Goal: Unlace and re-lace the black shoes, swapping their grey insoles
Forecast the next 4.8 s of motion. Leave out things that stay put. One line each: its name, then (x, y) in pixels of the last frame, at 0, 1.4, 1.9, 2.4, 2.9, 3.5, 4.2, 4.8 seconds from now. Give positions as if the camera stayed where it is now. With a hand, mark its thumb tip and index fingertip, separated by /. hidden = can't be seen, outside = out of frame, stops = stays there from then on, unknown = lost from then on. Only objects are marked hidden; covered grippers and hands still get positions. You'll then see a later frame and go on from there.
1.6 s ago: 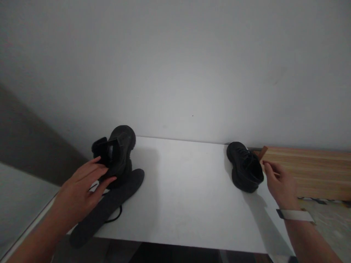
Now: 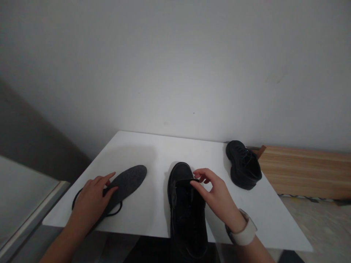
black shoe: (186, 207) (190, 203) (190, 203) (186, 198) (182, 200) (180, 195) (184, 206) (186, 205)
grey insole: (116, 191) (151, 223) (182, 226) (201, 227) (189, 202) hidden hidden hidden
left hand: (117, 185)/(117, 177) (170, 241)/(172, 206) (177, 193)/(175, 176) (184, 180)/(183, 190) (182, 182)/(179, 194) stops

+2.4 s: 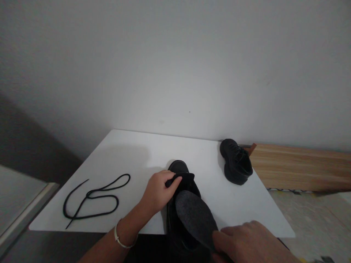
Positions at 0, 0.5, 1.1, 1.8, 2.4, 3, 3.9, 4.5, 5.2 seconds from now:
black shoe: (184, 194) (180, 196) (178, 192) (181, 203) (183, 202) (185, 206) (180, 205) stops
grey insole: (197, 221) (185, 199) hidden hidden hidden hidden hidden hidden hidden
black shoelace: (95, 197) (95, 197) (95, 197) (95, 197) (95, 197) (95, 197) (93, 198) (103, 204) (157, 218)
left hand: (181, 177)/(179, 187) (179, 179)/(175, 191) (178, 180)/(176, 191) (178, 180)/(175, 192) (179, 179)/(177, 190) (175, 213)/(186, 192) (84, 187)/(71, 185) (94, 201)/(90, 204) (147, 222)/(153, 228)
right hand: (222, 248)/outside (189, 209)/(186, 217) unknown

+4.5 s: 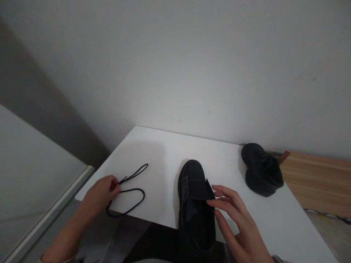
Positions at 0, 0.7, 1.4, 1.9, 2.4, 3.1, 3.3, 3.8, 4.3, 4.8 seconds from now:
black shoelace: (126, 190) (177, 211) (185, 185) (187, 162) (187, 162) (189, 162) (189, 162) (190, 162) (189, 162) (177, 162)
left hand: (120, 186)/(117, 188) (167, 211)/(173, 217) (146, 162)/(144, 158) (129, 148)/(131, 143) (177, 173)/(178, 174) (182, 177)/(182, 179) (181, 178)/(182, 180) (185, 177)/(186, 179) (187, 176)/(190, 173) (191, 178)/(192, 181)
right hand: (220, 213)/(209, 204) (207, 207)/(191, 195) (257, 175)/(246, 172) (268, 174)/(267, 168) (232, 179)/(230, 179) (224, 183)/(221, 185) (220, 184)/(218, 185) (218, 184)/(216, 186) (211, 180)/(209, 183) (209, 182)/(202, 182)

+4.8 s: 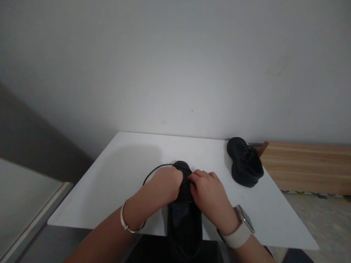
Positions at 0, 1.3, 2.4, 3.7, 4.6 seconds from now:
black shoelace: (162, 166) (186, 168) (195, 184) (193, 174) (194, 185)
left hand: (176, 182)/(177, 184) (184, 167)/(181, 171) (190, 186)/(195, 190) (171, 171)/(170, 167) (178, 177)/(177, 171)
right hand: (194, 182)/(188, 184) (189, 172)/(188, 168) (200, 186)/(197, 181) (196, 195)/(191, 198) (211, 191)/(207, 194)

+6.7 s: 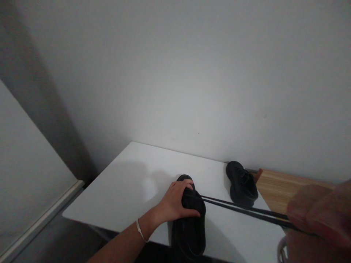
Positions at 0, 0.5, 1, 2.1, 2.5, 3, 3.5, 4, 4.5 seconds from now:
black shoe: (188, 217) (198, 196) stops
black shoelace: hidden hidden (249, 215) (203, 184) (193, 188) (190, 190) (188, 189) stops
left hand: (200, 221)/(194, 191) (234, 250)/(252, 221) (236, 214)/(254, 218) (135, 153)/(141, 159) (132, 163)/(136, 167) (143, 169)/(144, 175) (144, 174)/(144, 180) (142, 175)/(143, 181) (145, 179)/(145, 176)

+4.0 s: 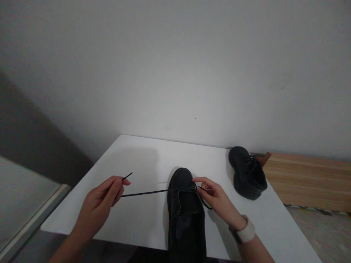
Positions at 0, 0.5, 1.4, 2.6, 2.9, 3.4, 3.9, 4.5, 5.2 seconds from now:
black shoelace: (181, 190) (181, 190) (186, 191) (198, 192) (197, 194) (199, 197) (188, 199) (187, 193) (189, 194)
left hand: (121, 180)/(127, 185) (127, 183)/(130, 178) (169, 197)/(173, 200) (179, 203)/(183, 203) (179, 204)/(185, 198) (187, 192)/(192, 199) (137, 170)/(136, 167) (175, 209)/(170, 228) (187, 230)/(179, 245)
right hand: (195, 187)/(192, 182) (204, 194)/(204, 194) (204, 191)/(202, 195) (202, 196)/(200, 201) (200, 201)/(194, 193) (198, 195)/(192, 196) unknown

